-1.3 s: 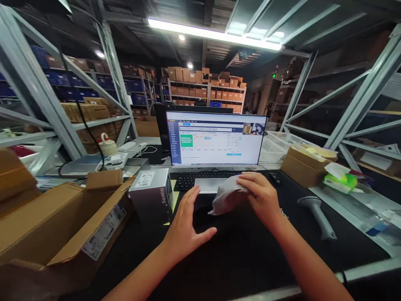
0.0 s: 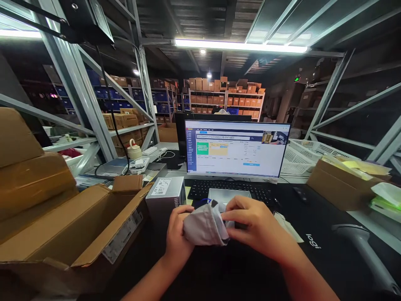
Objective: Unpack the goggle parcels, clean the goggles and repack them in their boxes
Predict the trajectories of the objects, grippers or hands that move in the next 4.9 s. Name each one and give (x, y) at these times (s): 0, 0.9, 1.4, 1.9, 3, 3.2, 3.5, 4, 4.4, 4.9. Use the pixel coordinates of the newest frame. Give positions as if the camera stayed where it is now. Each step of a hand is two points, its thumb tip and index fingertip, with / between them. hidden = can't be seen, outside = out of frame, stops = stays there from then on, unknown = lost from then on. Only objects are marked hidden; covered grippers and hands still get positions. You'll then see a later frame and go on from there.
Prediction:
grey fabric pouch: (205, 225) (216, 197) (194, 205) (181, 240) (173, 237) stops
clear goggles with black arms: (221, 214) (230, 200) (235, 193) (229, 185) (229, 188) (219, 188) (209, 181) (214, 189) (229, 198) (238, 206)
light grey cleaning cloth: (289, 227) (289, 227) (289, 227) (289, 227) (289, 227) (289, 227) (285, 224) (281, 222) (301, 230) (260, 219)
left hand: (196, 220)/(195, 219) (178, 212)/(190, 197) (175, 207)/(172, 209) (169, 250)/(169, 239) (219, 197)/(217, 196) (211, 185)/(210, 186) (200, 179)/(197, 178) (213, 187)/(208, 183) (222, 203)/(220, 196) (228, 211)/(225, 204)
right hand: (226, 223)/(219, 218) (234, 200)/(234, 202) (251, 196)/(251, 193) (247, 186)/(247, 184) (249, 189)/(248, 185) (228, 209)/(214, 201) (247, 196)/(242, 192) (285, 233)/(286, 234) (301, 207)/(308, 218) (270, 207)/(263, 207)

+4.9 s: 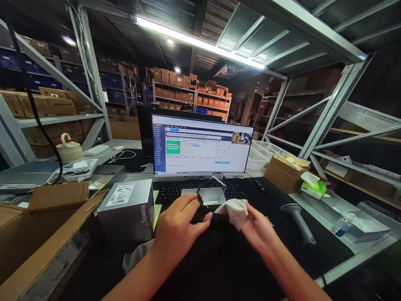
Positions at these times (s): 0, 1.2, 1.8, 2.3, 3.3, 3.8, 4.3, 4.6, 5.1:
clear goggles with black arms: (214, 203) (207, 192) (210, 190) (211, 190) (205, 210) (203, 187) (207, 193) (205, 192) (202, 193)
light grey cleaning cloth: (234, 212) (217, 188) (224, 183) (226, 182) (246, 190) (222, 185) (223, 188) (225, 189) (219, 184)
left hand: (206, 209)/(203, 204) (202, 205)/(203, 204) (205, 206)/(204, 202) (205, 204)/(206, 201) (183, 210)/(191, 213) (190, 194)/(191, 182) (213, 208)/(214, 217) (212, 210)/(211, 219) (205, 201)/(201, 217)
right hand: (242, 200)/(235, 201) (209, 195)/(219, 195) (216, 185)/(220, 184) (217, 184)/(219, 184) (247, 198)/(261, 201) (222, 189)/(236, 193) (211, 198)/(227, 205) (219, 187)/(234, 197) (206, 190)/(218, 200)

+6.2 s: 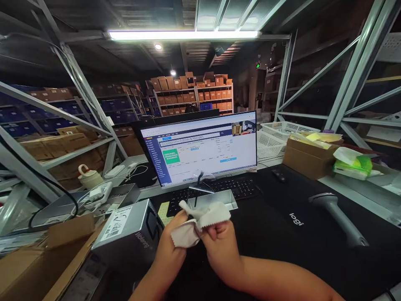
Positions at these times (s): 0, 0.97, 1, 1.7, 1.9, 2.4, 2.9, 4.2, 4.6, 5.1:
clear goggles with black arms: (198, 207) (197, 204) (197, 204) (198, 202) (200, 209) (206, 199) (202, 196) (201, 211) stops
light grey cleaning cloth: (200, 221) (204, 215) (204, 215) (206, 215) (213, 207) (211, 214) (208, 218) (206, 227) (205, 229) (205, 230)
left hand: (195, 223)/(201, 224) (199, 228)/(206, 228) (201, 230)/(207, 230) (200, 230)/(204, 236) (203, 235)/(204, 241) (208, 238)/(205, 245) (200, 226)/(200, 221) (198, 233)/(196, 205) (194, 231)/(192, 202) (191, 231)/(188, 201)
right hand: (193, 224)/(215, 238) (199, 216)/(215, 218) (203, 211)/(216, 211) (205, 210)/(213, 208) (215, 197)/(224, 201) (210, 208)/(219, 204) (192, 226)/(199, 219) (199, 229)/(204, 223) (193, 238)/(210, 241) (189, 236)/(205, 237)

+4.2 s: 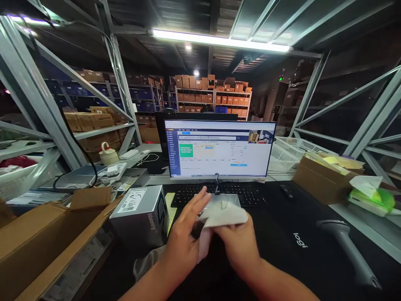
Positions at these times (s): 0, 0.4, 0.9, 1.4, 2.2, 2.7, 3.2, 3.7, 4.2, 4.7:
clear goggles with black arms: (214, 206) (214, 205) (216, 205) (215, 202) (202, 223) (203, 229) (197, 223) (200, 231) (203, 240) (203, 236)
light grey cleaning cloth: (218, 222) (216, 223) (216, 224) (219, 215) (261, 191) (228, 228) (204, 245) (214, 257) (227, 247) (224, 245)
left hand: (207, 226)/(210, 199) (203, 224)/(207, 195) (201, 222)/(204, 193) (202, 223)/(209, 194) (178, 231)/(206, 207) (189, 225)/(203, 205) (192, 230)/(210, 229) (200, 235)/(214, 227) (195, 229)/(208, 220) (193, 229)/(210, 222)
right hand: (210, 221)/(216, 217) (204, 228)/(220, 235) (201, 225)/(215, 231) (210, 212)/(218, 216) (258, 194)/(266, 204) (231, 237)/(252, 234) (204, 235)/(219, 250) (211, 250)/(230, 251) (231, 260)/(248, 249) (231, 253)/(240, 260)

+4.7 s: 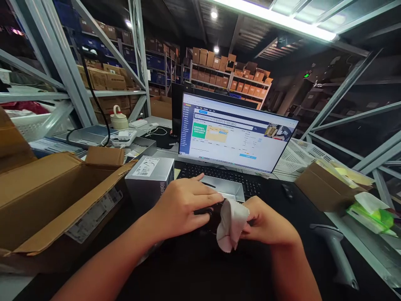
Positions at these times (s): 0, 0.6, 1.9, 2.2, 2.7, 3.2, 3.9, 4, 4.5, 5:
clear goggles with black arms: (214, 212) (224, 203) (216, 219) (223, 211) (228, 213) (211, 185) (216, 191) (218, 191) (215, 198) (220, 195)
light grey cleaning cloth: (231, 224) (218, 217) (227, 232) (240, 226) (243, 230) (281, 175) (222, 199) (223, 200) (214, 209) (222, 201)
left hand: (206, 205)/(224, 202) (210, 205)/(223, 205) (216, 216)/(225, 215) (212, 210)/(229, 202) (213, 211)/(233, 205) (197, 184)/(204, 173) (208, 193)/(206, 179) (213, 197)/(211, 183) (209, 202)/(213, 183) (214, 199)/(220, 181)
right hand: (237, 233)/(246, 240) (221, 215)/(229, 225) (225, 241)/(249, 237) (249, 235)/(261, 222) (251, 234)/(270, 222) (302, 168)/(300, 169) (220, 200)/(232, 221) (225, 195)/(241, 211) (215, 204)/(230, 226) (221, 195)/(232, 215)

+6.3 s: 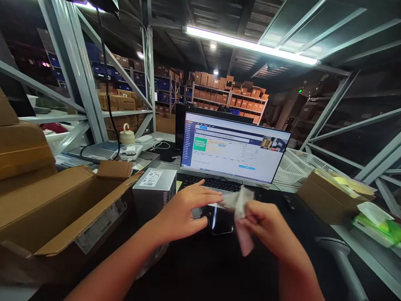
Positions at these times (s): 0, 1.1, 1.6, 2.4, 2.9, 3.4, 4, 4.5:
clear goggles with black arms: (218, 219) (212, 220) (218, 207) (224, 198) (224, 213) (226, 196) (227, 196) (229, 201)
light grey cleaning cloth: (241, 215) (217, 231) (220, 243) (230, 203) (255, 229) (223, 205) (219, 215) (255, 204)
left hand: (200, 213)/(225, 202) (214, 213)/(226, 208) (218, 213)/(226, 213) (215, 217)/(220, 206) (215, 226)/(229, 224) (211, 210)/(216, 210) (211, 216)/(215, 217) (216, 204)/(216, 204)
right hand: (245, 219)/(262, 227) (222, 234)/(239, 242) (223, 231)/(240, 239) (223, 216)/(238, 232) (253, 202)/(273, 212) (215, 213)/(231, 235) (218, 218)/(237, 240) (256, 199)/(275, 202)

